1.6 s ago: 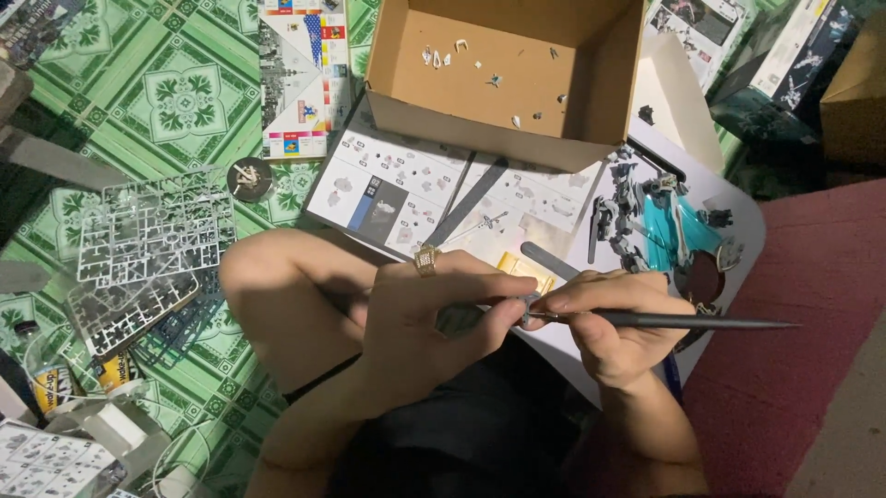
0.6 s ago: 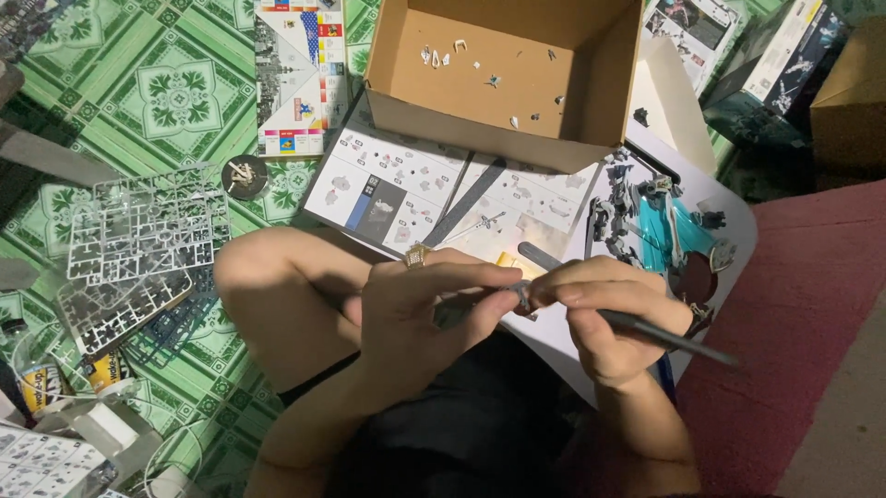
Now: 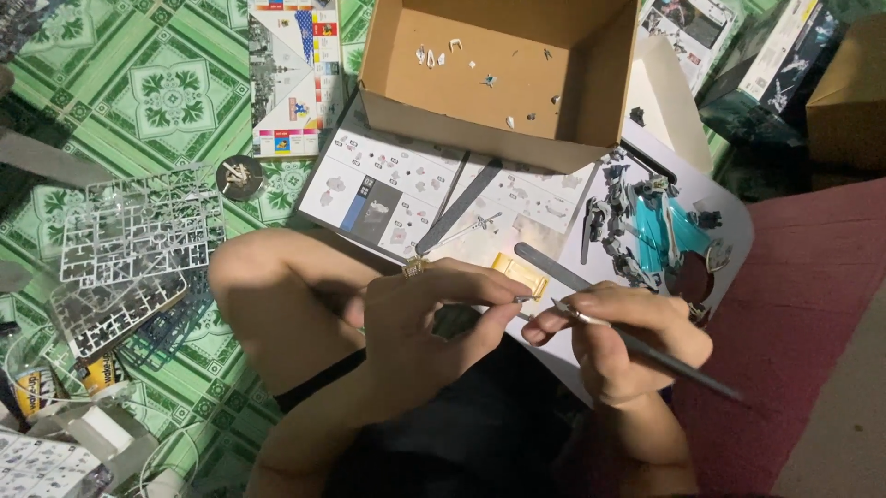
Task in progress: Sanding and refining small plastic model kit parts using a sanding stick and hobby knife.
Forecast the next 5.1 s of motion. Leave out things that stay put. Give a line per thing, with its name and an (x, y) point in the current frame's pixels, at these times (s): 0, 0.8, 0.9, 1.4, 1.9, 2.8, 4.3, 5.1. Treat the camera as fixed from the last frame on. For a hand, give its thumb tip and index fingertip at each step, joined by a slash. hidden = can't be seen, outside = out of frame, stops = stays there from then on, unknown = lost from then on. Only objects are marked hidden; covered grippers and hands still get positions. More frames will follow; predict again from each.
black hobby knife: (648, 351) (606, 374) (605, 376) (632, 368) (660, 341) (636, 349) (636, 328) (659, 335)
small grey model part: (522, 300) (529, 305) (529, 305) (537, 303) (516, 278) (535, 296) (534, 276) (500, 293)
left hand: (510, 317)/(503, 297) (510, 313)/(506, 296) (511, 310)/(505, 296) (527, 313)/(514, 294) (512, 300)/(499, 283) (544, 315)/(520, 291) (531, 300)/(513, 275) (486, 300)/(475, 279)
right hand: (590, 319)/(588, 299) (541, 334)/(563, 319) (538, 333)/(559, 318) (576, 328)/(598, 314) (615, 314)/(626, 293) (569, 306)/(572, 297) (580, 276)/(589, 244) (617, 276)/(609, 256)

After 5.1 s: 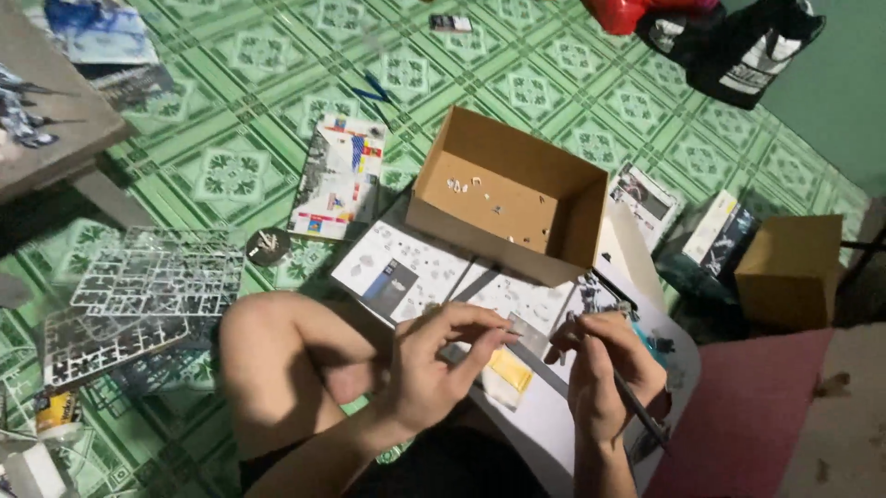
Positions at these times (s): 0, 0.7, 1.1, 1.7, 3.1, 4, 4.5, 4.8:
black hobby knife: (620, 383) (622, 392) (621, 377) (603, 375) (593, 397) (599, 379) (577, 376) (573, 376)
small grey model part: (514, 333) (507, 339) (497, 332) (499, 318) (521, 335) (513, 335) (507, 334) (507, 329)
left hand: (502, 339)/(497, 321) (493, 341)/(497, 329) (496, 338)/(504, 320) (487, 327)/(490, 313) (513, 337)/(516, 329) (503, 343)/(505, 329) (503, 342)/(503, 319) (497, 341)/(493, 315)
right hand: (590, 339)/(585, 323) (582, 345)/(577, 326) (594, 338)/(582, 323) (571, 341)/(561, 319) (566, 370)/(553, 357) (570, 349)/(564, 335) (524, 344)/(544, 331) (517, 333)/(535, 322)

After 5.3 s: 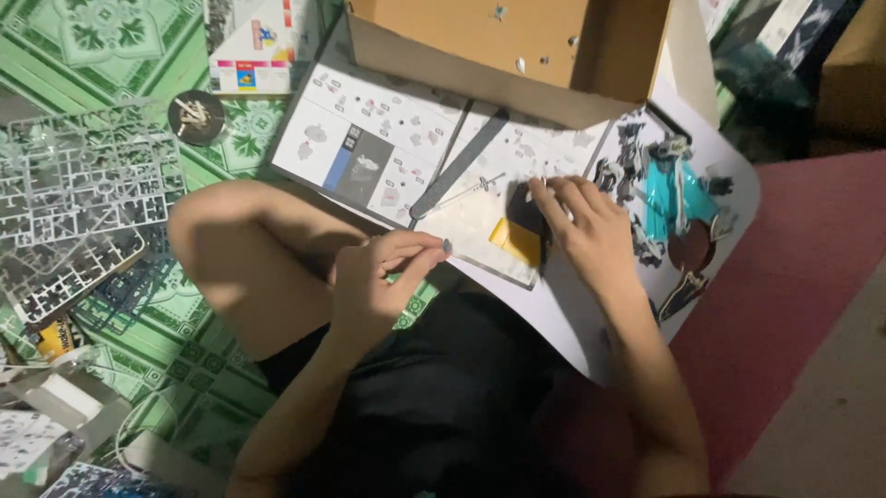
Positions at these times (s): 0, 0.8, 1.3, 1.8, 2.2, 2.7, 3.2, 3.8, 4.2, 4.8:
black hobby knife: (597, 257) (592, 194) stops
small grey model part: (447, 246) (502, 239) (524, 219) (512, 226) (522, 226) (526, 225) (526, 223) (528, 229) (529, 233) (523, 243)
thin white and grey model sword: (468, 191) (468, 191) (475, 190) (496, 216) (511, 219) (515, 228) (516, 229) (516, 236) (517, 240) (504, 248)
left hand: (439, 253)/(440, 243) (501, 242)/(490, 234) (472, 197)/(463, 190) (495, 223)/(489, 219) (507, 228)/(506, 221) (512, 237)/(515, 219) (520, 234)/(524, 214) (519, 243)/(522, 226) (517, 248)/(522, 228) (519, 254)/(514, 244)
right hand: (553, 191)/(529, 184) (510, 239)/(508, 235) (531, 225)/(527, 223) (523, 227)/(520, 226) (527, 223)/(522, 224) (528, 224)/(526, 224) (528, 227)/(527, 227) (524, 235)/(525, 233) (527, 239)/(526, 239) (524, 243)/(521, 243)

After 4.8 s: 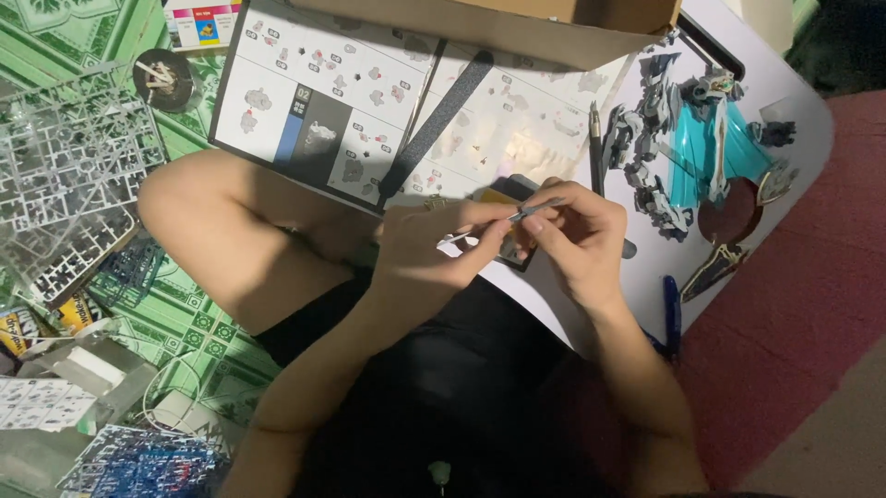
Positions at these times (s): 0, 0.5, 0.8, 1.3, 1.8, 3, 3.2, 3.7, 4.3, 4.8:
small grey model part: (522, 214) (522, 226) (520, 240) (519, 250) (524, 248) (474, 253) (449, 247) (375, 228) (425, 228) (487, 245)
thin white and grey model sword: (498, 221) (508, 228) (509, 241) (508, 250) (510, 249) (466, 257) (444, 238) (362, 263) (414, 272) (476, 279)
left hand: (511, 233)/(508, 219) (509, 238)/(514, 221) (508, 235)/(510, 230) (503, 252)/(510, 236) (512, 243)/(505, 237) (471, 255)/(450, 287) (453, 238)/(444, 265) (368, 250)/(395, 258) (418, 260)/(439, 211) (476, 278)/(499, 228)
right hand: (527, 212)/(525, 211) (519, 225)/(522, 216) (515, 240)/(520, 231) (521, 251)/(518, 244) (524, 246)/(521, 238) (480, 256)/(492, 278) (496, 221)/(494, 232) (507, 135)/(499, 134) (520, 200)/(535, 199) (529, 248)/(537, 249)

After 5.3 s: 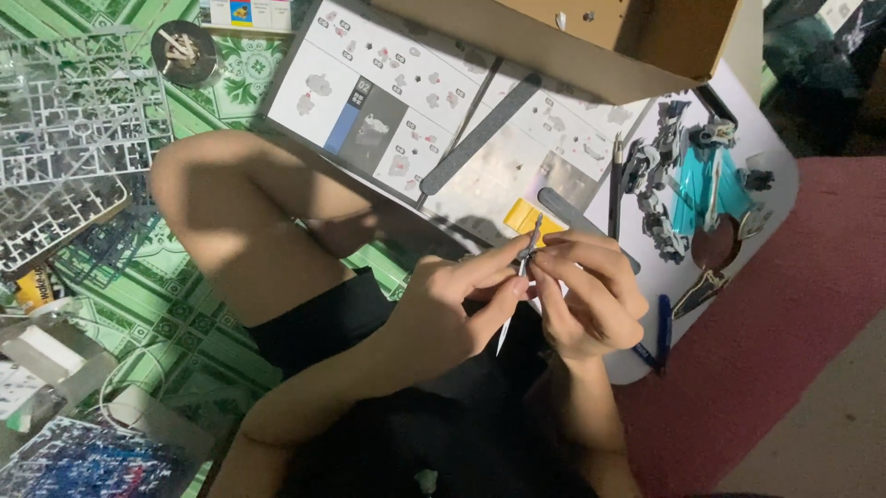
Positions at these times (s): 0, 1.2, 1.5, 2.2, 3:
small grey model part: (527, 256) (498, 233) (479, 231) (436, 228) hidden
thin white and grey model sword: (518, 286) (479, 264) (447, 258) (432, 234) (441, 199)
left hand: (519, 279)/(534, 234) (489, 249)/(504, 234) (450, 240)/(450, 221) (430, 246)/(439, 205) (446, 209)/(442, 201)
right hand: (532, 254)/(538, 256) (551, 232)/(550, 212) (532, 180)/(531, 168) (531, 168)/(535, 160) (529, 160)/(533, 157)

